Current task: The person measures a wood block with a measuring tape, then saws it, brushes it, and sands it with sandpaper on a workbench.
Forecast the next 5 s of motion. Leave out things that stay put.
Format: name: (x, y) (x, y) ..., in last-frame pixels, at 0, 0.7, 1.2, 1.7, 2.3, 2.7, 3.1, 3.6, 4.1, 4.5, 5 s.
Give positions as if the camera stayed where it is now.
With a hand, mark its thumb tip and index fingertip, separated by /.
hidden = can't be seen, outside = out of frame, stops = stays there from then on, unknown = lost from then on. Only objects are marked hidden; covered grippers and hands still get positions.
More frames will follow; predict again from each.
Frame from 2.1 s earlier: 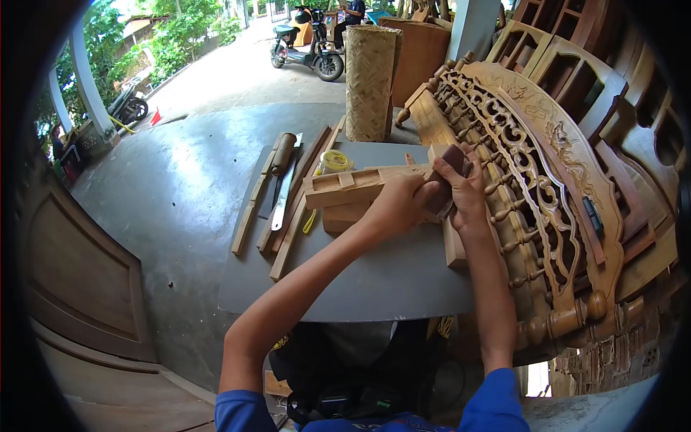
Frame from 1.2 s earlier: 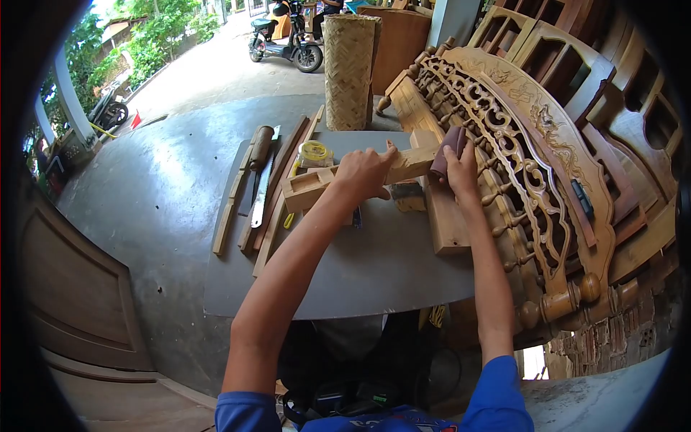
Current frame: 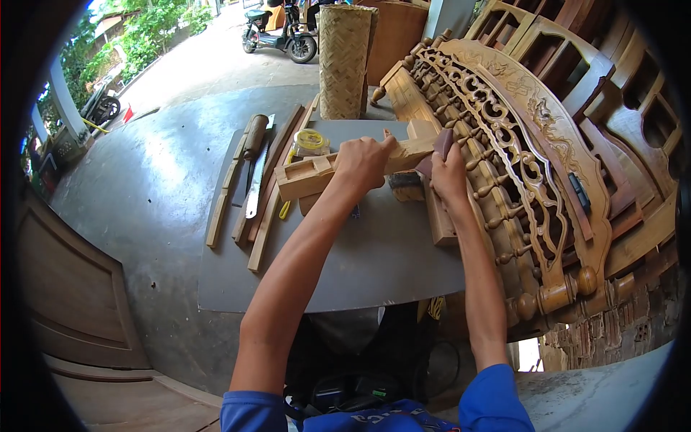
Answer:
long notched wood block: (362, 166) (360, 167) (365, 167) (366, 162) (366, 162) (377, 157) (367, 158) (362, 152) (360, 151) (360, 155) (358, 159)
folded maroon sandpaper: (438, 152) (436, 151) (426, 167) (427, 117) (355, 147) (343, 170) (324, 164) hidden hidden hidden hidden
left hand: (372, 166)/(390, 140) (371, 168)/(387, 145) (376, 168)/(388, 138) (453, 125)/(463, 122) (364, 128)/(356, 112) (352, 164)/(341, 142) (325, 150)/(309, 129) (339, 147)/(326, 132) (336, 152)/(335, 137) (320, 151)/(319, 138) (385, 147)/(380, 130)
right hand: (436, 151)/(441, 145) (437, 153)/(434, 145) (433, 156)/(433, 156) (432, 135)/(431, 125) (351, 143)/(345, 143) (373, 139)/(389, 159) (419, 125)/(421, 138) (423, 142)/(426, 149) stops

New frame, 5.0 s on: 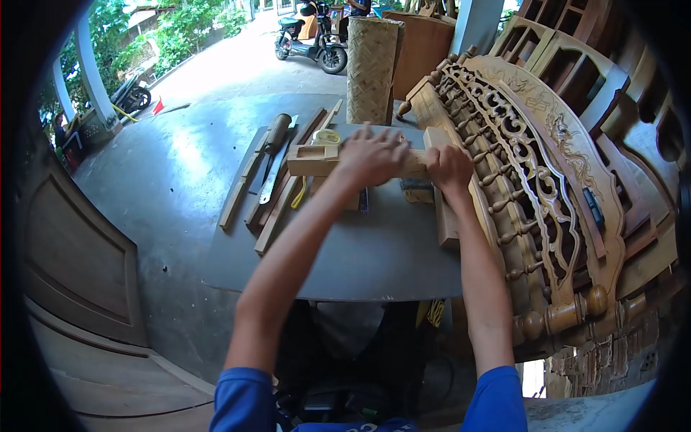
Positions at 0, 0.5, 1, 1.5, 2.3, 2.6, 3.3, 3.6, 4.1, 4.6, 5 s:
long notched wood block: (373, 162) (373, 163) (368, 163) (367, 166) (393, 167) (382, 165) (393, 166) (388, 164) stops
folded maroon sandpaper: hidden hidden hidden (375, 148) (368, 148) (430, 151) (447, 150) (442, 148) (416, 149) (390, 162) (426, 144)
left hand: (396, 147)/(393, 132) (405, 159)/(409, 141) (393, 153)/(395, 140) (406, 150)/(391, 127) (356, 137)/(344, 107) (356, 184)/(340, 157) (364, 187)/(342, 160) (366, 184)/(343, 158) (362, 189)/(345, 161) (360, 185)/(347, 160) (361, 192)/(350, 163)
right hand: (435, 146)/(437, 156) (436, 148)/(438, 157) (435, 147)/(436, 155) (437, 149)/(436, 158) (366, 136)/(384, 129) (423, 137)/(433, 129) (435, 140)/(446, 131) (439, 129)/(452, 123) (411, 136)/(412, 126) (379, 160)/(388, 134) (418, 124)/(428, 113)

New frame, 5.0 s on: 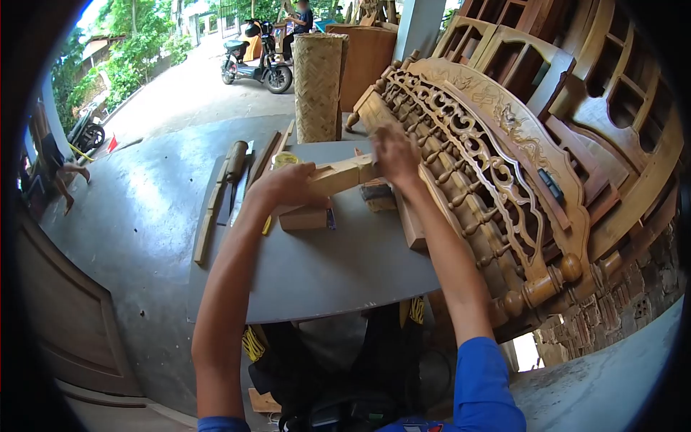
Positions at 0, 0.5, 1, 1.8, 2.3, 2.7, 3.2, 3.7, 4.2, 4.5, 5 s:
long notched wood block: (345, 175) (347, 179) (351, 178) (354, 178) (359, 176) (362, 176) (357, 177) (350, 176) stops
folded maroon sandpaper: (381, 154) (388, 146) (365, 157) (366, 165) (361, 175) (389, 157) (370, 172) (367, 168) (385, 155) (387, 152) (398, 150)
left hand: (327, 209)/(312, 182) (322, 206)/(317, 178) (331, 199)/(313, 176) (335, 203)/(317, 181) (335, 199)/(323, 178) (341, 200)/(324, 179) (338, 201)/(323, 179) (336, 198)/(320, 178) stops
right hand: (372, 137)/(380, 124) (385, 136)/(396, 122) (356, 148)/(365, 135) (361, 155)/(364, 145) (360, 165)/(365, 146) (382, 146)/(388, 136) (364, 167)/(370, 149) (369, 152)/(373, 144) (385, 141)/(389, 140) (386, 139)/(395, 137) (389, 139)/(391, 131)

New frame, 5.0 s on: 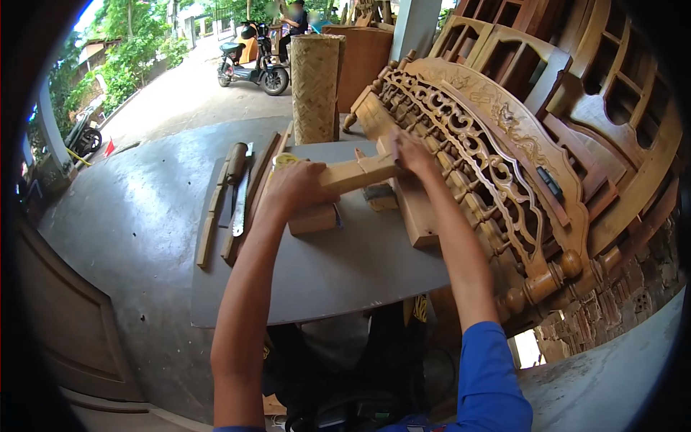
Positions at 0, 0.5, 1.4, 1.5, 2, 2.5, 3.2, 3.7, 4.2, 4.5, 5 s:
folded maroon sandpaper: (398, 150) (369, 164) (409, 152) (407, 156) (365, 167) (351, 172) (398, 155) (359, 170) (407, 158) (398, 153) (401, 154)
left hand: (334, 198)/(319, 177) (335, 195)/(321, 172) (343, 192)/(328, 179) (337, 187)/(326, 170) (322, 203)/(306, 175) (328, 199)/(312, 179) (324, 202)/(310, 172) (335, 206)/(322, 184) (322, 207)/(316, 176) (314, 202)/(318, 172) (321, 200)/(305, 174)
right hand: (390, 139)/(391, 132) (374, 150)/(370, 141) (409, 135)/(410, 134) (407, 140)/(406, 141) (357, 143)/(356, 137) (337, 147)/(343, 124) (390, 132)/(392, 120) (341, 148)/(345, 126) (403, 138)/(398, 122) (400, 142)/(392, 129) (398, 141)/(402, 124)

